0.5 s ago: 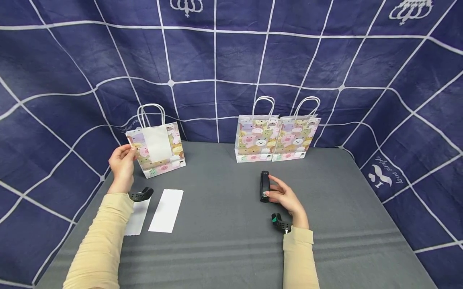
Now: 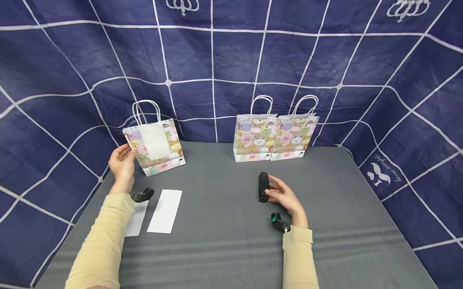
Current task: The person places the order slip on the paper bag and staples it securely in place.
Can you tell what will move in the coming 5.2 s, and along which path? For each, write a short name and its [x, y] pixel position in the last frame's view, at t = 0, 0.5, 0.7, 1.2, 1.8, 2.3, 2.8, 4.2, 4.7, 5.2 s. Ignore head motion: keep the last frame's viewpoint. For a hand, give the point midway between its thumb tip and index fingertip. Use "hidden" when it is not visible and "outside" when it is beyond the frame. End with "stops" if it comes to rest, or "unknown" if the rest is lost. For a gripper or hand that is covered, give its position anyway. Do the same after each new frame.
left hand: [125, 148] [126, 154] [128, 157] [133, 165] [139, 181] [146, 199] [155, 212] [158, 217] stops
right hand: [266, 185] [267, 183] [270, 180] [272, 171] [273, 154] [275, 137] [275, 124] stops

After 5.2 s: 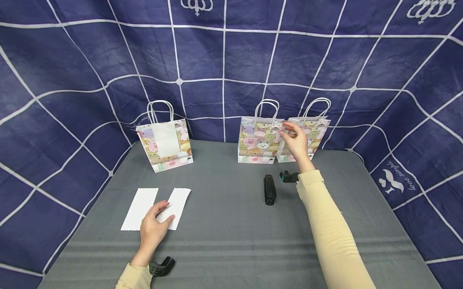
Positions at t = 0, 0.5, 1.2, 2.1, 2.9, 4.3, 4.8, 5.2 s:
patterned paper bag: [260, 140] [259, 141] [259, 143] [254, 147] [243, 156] [233, 178] [230, 180] [231, 181]
white order slip: [174, 208] [176, 209] [176, 209] [181, 205] [210, 182] [228, 176] stops
left hand: [165, 212] [166, 213] [165, 213] [167, 203] [193, 182] [212, 179] stops
right hand: [281, 127] [281, 127] [282, 128] [277, 131] [268, 139] [260, 163] [256, 166] [249, 167]

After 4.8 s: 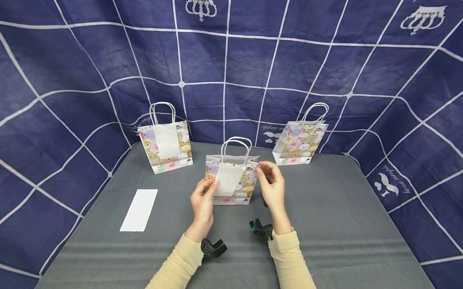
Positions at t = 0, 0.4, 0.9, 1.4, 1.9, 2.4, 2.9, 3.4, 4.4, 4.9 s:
patterned paper bag: [231, 181] [232, 182] [235, 183] [233, 189] [234, 190] [233, 192] stops
white order slip: [229, 179] [229, 179] [232, 180] [231, 186] [232, 187] [232, 188] stops
right hand: [257, 167] [250, 169] [255, 169] [253, 169] [250, 173] [250, 176] [249, 177] [248, 178] [273, 172] [271, 177]

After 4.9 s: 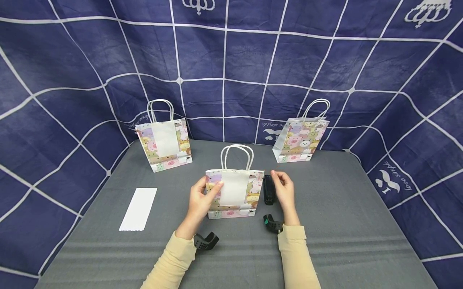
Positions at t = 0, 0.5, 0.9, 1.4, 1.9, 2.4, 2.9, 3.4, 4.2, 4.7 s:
black stapler: [269, 189] [268, 189] [268, 190] [268, 190] [270, 187] [272, 183] [274, 179] [278, 178] [286, 167] [275, 162]
right hand: [271, 174] [268, 178] [268, 179] [268, 180] [268, 178] [272, 175] [274, 169] [275, 165] [281, 154] [268, 150]

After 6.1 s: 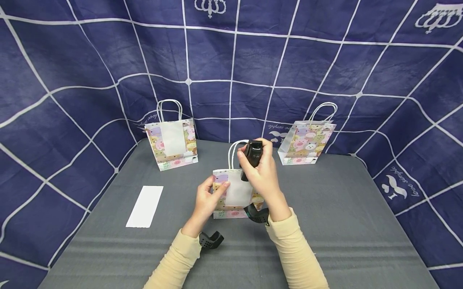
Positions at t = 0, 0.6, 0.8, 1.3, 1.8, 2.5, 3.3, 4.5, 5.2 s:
patterned paper bag: [239, 193] [239, 194] [239, 194] [240, 194] [239, 194] [239, 194] [234, 198] stops
white order slip: [239, 189] [239, 189] [238, 189] [239, 189] [239, 189] [239, 190] [236, 196] stops
black stapler: [251, 160] [248, 161] [248, 161] [248, 161] [246, 162] [246, 162] [243, 165] [240, 169] [241, 170]
right hand: [243, 149] [240, 149] [239, 149] [239, 149] [237, 149] [236, 149] [231, 156] [264, 155] [243, 183]

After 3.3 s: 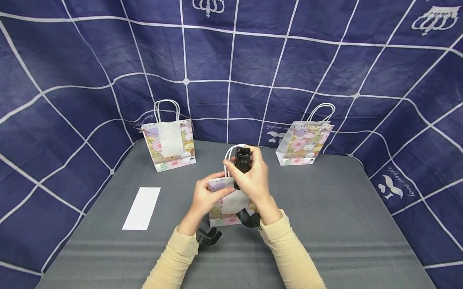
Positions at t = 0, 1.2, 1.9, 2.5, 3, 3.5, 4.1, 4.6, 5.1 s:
right hand: [231, 157] [263, 157] [242, 184] [242, 189] stops

